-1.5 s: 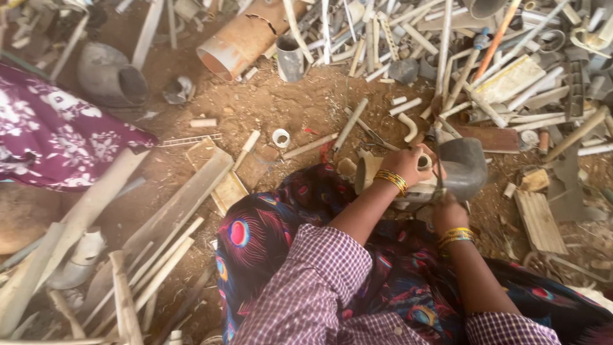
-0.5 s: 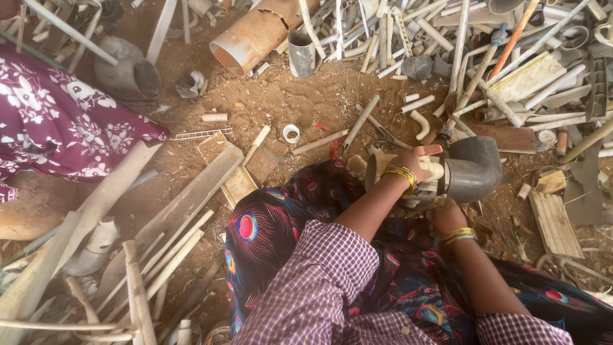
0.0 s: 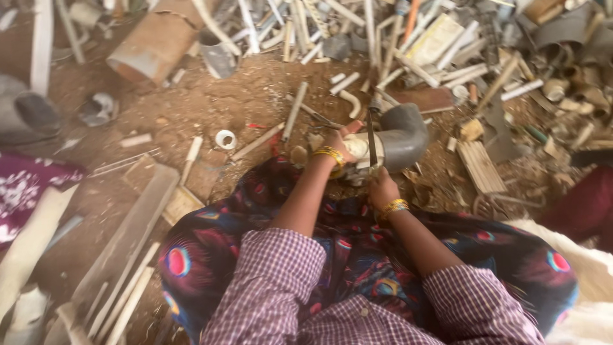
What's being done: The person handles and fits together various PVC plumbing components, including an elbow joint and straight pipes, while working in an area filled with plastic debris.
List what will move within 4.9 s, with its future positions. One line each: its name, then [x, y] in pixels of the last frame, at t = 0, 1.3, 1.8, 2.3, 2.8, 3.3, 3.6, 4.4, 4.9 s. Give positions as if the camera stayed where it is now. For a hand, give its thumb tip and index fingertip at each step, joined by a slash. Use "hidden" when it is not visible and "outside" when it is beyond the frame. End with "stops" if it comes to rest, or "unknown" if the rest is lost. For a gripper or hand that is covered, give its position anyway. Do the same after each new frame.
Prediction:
cream PVC valve with pink handle: [352, 144] [349, 146] [352, 148] [353, 148] [346, 146] [352, 133] [364, 125] [381, 136] [389, 130]
knife with cloth-wrapped handle: [372, 149] [393, 171] [385, 182] [385, 186] [375, 167] [389, 154] [396, 154] [402, 158] [411, 157]
left hand: [359, 160]/[359, 125] [348, 161]/[350, 126] [347, 171]/[350, 128] [345, 169]/[352, 128] [348, 171]/[336, 148] [363, 145]/[348, 136] [375, 135]/[363, 126] [381, 149]/[378, 128] [392, 141]/[381, 127]
right hand: [372, 180]/[378, 175] [396, 189]/[405, 166] [391, 204]/[389, 180] [389, 205]/[390, 180] [391, 204]/[392, 181] [403, 193]/[405, 170] [405, 194]/[411, 170] [410, 195]/[416, 173] [419, 193]/[425, 171]

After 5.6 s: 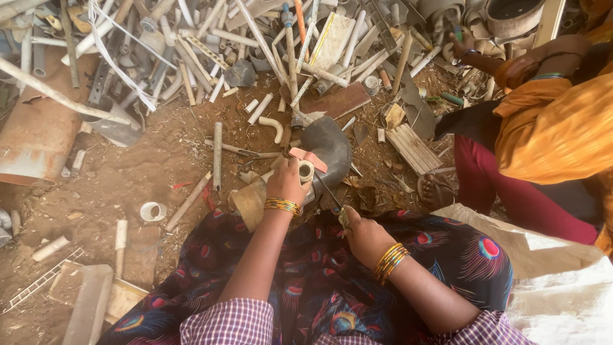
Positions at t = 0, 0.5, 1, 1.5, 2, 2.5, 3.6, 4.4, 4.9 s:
cream PVC valve with pink handle: [305, 169] [305, 168] [305, 167] [288, 159] [294, 160] [294, 162] [162, 166] [143, 156] [143, 156]
knife with cloth-wrapped handle: [331, 195] [332, 194] [332, 195] [331, 190] [330, 186] [328, 193] [328, 190] [306, 189] [321, 183]
short straight off-white PVC pipe: [217, 156] [217, 156] [217, 156] [217, 156] [217, 156] [217, 156] [217, 156] [217, 156] [214, 131]
left hand: [310, 181]/[296, 167] [309, 181]/[296, 166] [310, 181]/[295, 163] [297, 166]/[283, 155] [304, 171]/[288, 156] [304, 173]/[290, 157] [194, 154]/[149, 149] [231, 185]/[224, 176] [228, 165]/[228, 164]
right hand: [348, 230]/[347, 205] [346, 232]/[348, 205] [344, 232]/[347, 204] [347, 228]/[348, 196] [342, 222]/[346, 188] [342, 226]/[341, 198] [351, 231]/[350, 200] [336, 225]/[329, 194] [349, 221]/[344, 191]

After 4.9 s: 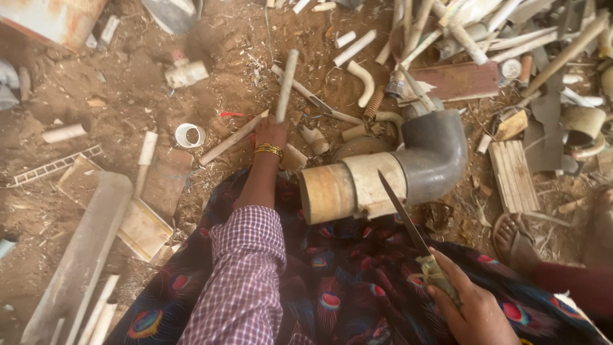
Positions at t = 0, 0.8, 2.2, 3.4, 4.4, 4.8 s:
knife with cloth-wrapped handle: [408, 222] [405, 206] [367, 190] [374, 182] [363, 194] [352, 170]
short straight off-white PVC pipe: [285, 88] [364, 173] [383, 217] [364, 212] [378, 217] [376, 223]
left hand: [285, 131]/[284, 128] [341, 166]/[340, 160] [359, 191]/[348, 184] [356, 172]/[339, 173] [359, 168]/[337, 177] [359, 172]/[338, 178]
right hand: [431, 290]/[435, 246] [422, 263]/[428, 229] [374, 243]/[382, 223] [358, 232]/[366, 221] [358, 221]/[360, 215] [354, 228]/[363, 212]

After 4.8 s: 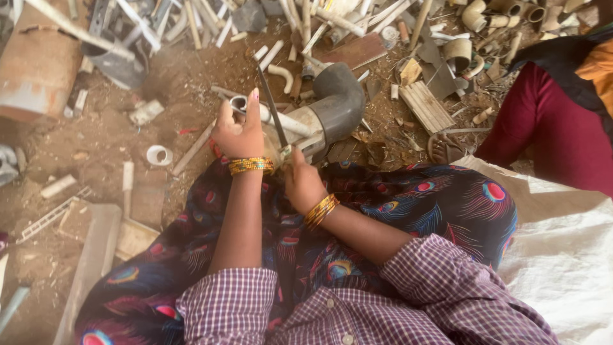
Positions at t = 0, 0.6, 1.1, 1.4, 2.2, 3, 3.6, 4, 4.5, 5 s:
knife with cloth-wrapped handle: [275, 115] [272, 117] [300, 119] [301, 129] [285, 134] [274, 113] [282, 106] [297, 126] [297, 131] [278, 115]
short straight off-white PVC pipe: [272, 117] [270, 118] [265, 113] [269, 115] [272, 118] [270, 119] [259, 101] [268, 109] [262, 154] [264, 153]
left hand: [254, 92]/[246, 105] [252, 94]/[246, 105] [254, 94]/[246, 108] [252, 94]/[245, 106] [247, 91]/[242, 109] [242, 95]/[244, 108] [276, 111]/[267, 98] [272, 118]/[265, 101] [286, 139]/[273, 131] [285, 142]/[276, 137]
right hand: [294, 161]/[298, 148] [291, 161]/[294, 150] [298, 159]/[304, 149] [300, 163]/[306, 152] [289, 162]/[293, 153] [283, 160]/[287, 147] [294, 153]/[298, 140] [311, 145]/[307, 124] [322, 153]/[308, 128] [314, 155]/[305, 134]

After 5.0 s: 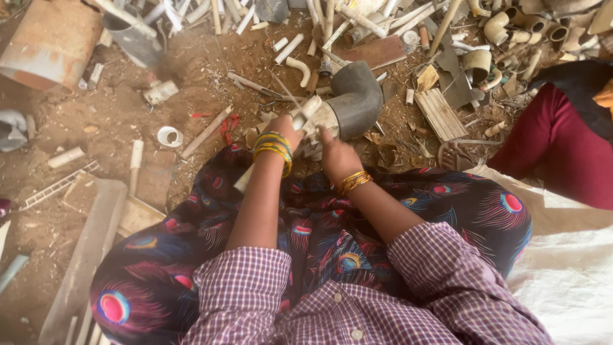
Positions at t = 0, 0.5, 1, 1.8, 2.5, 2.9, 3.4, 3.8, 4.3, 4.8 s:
knife with cloth-wrapped handle: [298, 105] [304, 96] [315, 97] [306, 103] [289, 113] [315, 99] [313, 98] [332, 89] [316, 136] [307, 133]
short straight off-white PVC pipe: [279, 142] [277, 151] [282, 150] [282, 153] [279, 155] [282, 149] [281, 151] [284, 139] [282, 148] [284, 151]
right hand: [329, 150]/[322, 128] [332, 139]/[330, 129] [331, 142]/[336, 136] [335, 144]/[336, 136] [334, 137]/[332, 136] [330, 135]/[333, 135] [320, 152]/[328, 132] [341, 111]/[347, 115] [323, 136]/[335, 142] [324, 136]/[335, 139]

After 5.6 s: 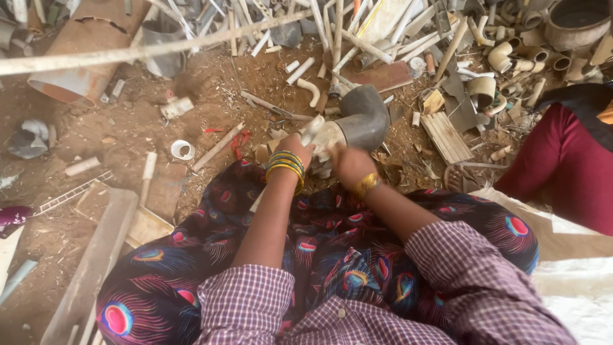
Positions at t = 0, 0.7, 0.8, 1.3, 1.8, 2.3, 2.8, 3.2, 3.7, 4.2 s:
knife with cloth-wrapped handle: [321, 144] [318, 117] [327, 140] [329, 104] [336, 103] [336, 107] [336, 108] [327, 129] [306, 124] [333, 117]
short straight off-white PVC pipe: [288, 163] [285, 170] [288, 166] [291, 164] [298, 164] [304, 163] [311, 161] [306, 169] [305, 159] [297, 162]
left hand: [312, 148]/[301, 145] [314, 153]/[301, 148] [313, 152]/[300, 146] [320, 148]/[304, 143] [323, 156]/[310, 146] [323, 160]/[312, 151] [321, 153]/[317, 148] [321, 155]/[320, 152] [318, 150]/[316, 147] [319, 145]/[316, 144]
right hand: [330, 148]/[341, 155] [336, 139]/[346, 147] [330, 147]/[340, 153] [341, 133]/[336, 142] [343, 134]/[342, 144] [344, 137]/[343, 145] [342, 138]/[344, 146] [342, 144]/[349, 145] [329, 152]/[337, 151] [341, 145]/[349, 144]

